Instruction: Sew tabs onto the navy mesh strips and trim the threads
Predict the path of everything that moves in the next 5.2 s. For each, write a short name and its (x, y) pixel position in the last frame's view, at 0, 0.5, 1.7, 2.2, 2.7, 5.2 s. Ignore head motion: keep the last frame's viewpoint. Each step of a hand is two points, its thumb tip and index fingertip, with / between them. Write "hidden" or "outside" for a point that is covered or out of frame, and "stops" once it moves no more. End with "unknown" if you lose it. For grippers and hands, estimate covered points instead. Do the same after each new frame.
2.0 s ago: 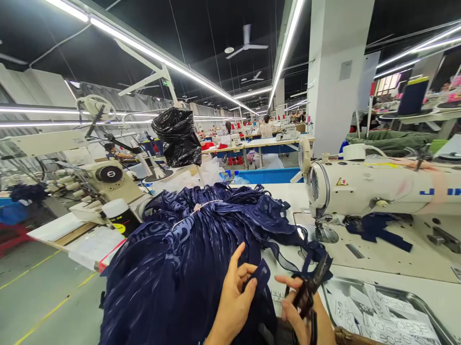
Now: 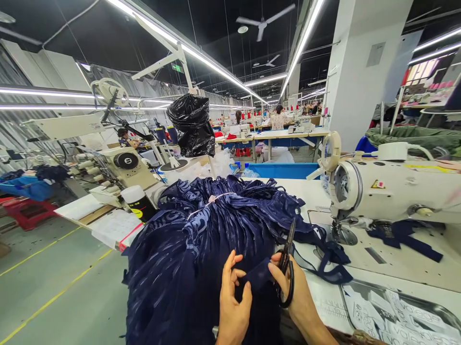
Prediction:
black scissors: (286, 261) (287, 261) (265, 255) (278, 256) (274, 255) hidden
navy mesh strip: (258, 276) (257, 275) (241, 264) hidden hidden hidden
left hand: (246, 279)/(233, 253) (245, 280)/(234, 253) (238, 265)/(237, 268) (235, 221)/(233, 218) (242, 244)/(249, 235) (251, 248)/(245, 227)
right hand: (269, 263)/(272, 261) (270, 263)/(271, 262) (253, 259)/(257, 260) (266, 250)/(267, 253) (260, 250)/(262, 253) unknown

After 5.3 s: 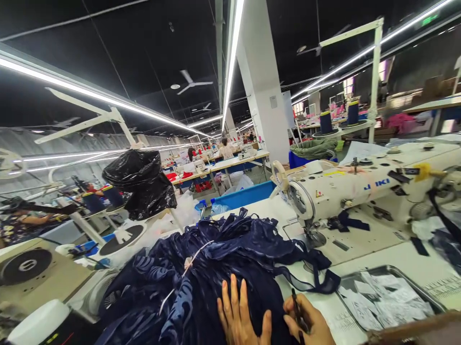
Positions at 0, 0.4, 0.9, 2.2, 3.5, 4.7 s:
black scissors: hidden (297, 310) (296, 308) (318, 295) (324, 300) (323, 301)
left hand: (257, 306)/(244, 283) (259, 304)/(246, 281) (261, 303)/(246, 280) outside/(259, 335) outside outside

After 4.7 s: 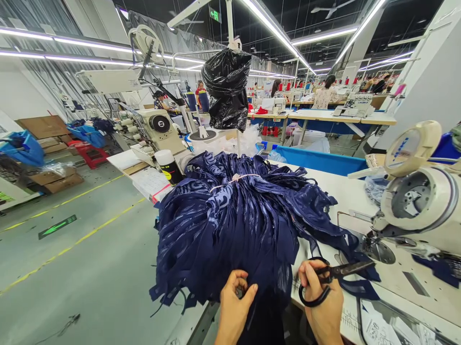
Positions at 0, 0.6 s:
left hand: (254, 284)/(248, 279) (260, 291)/(251, 294)

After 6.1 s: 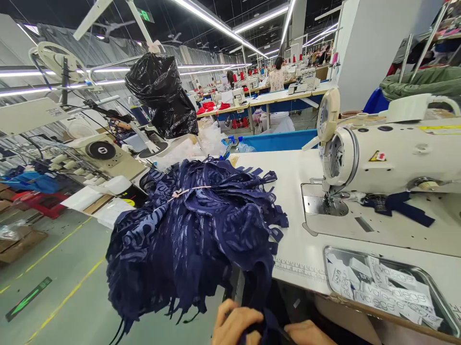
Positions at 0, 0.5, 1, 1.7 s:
navy mesh strip: hidden (256, 316) (254, 316) (246, 315)

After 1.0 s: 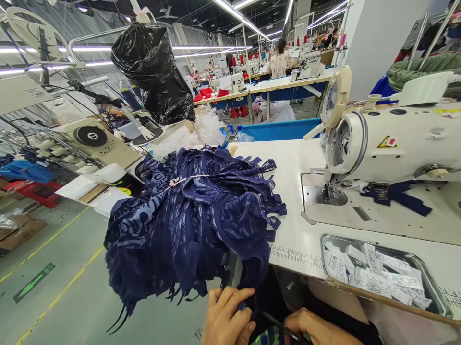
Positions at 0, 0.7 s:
left hand: (248, 317)/(248, 325) (237, 314)/(241, 323)
right hand: outside/(288, 341) outside/(301, 336)

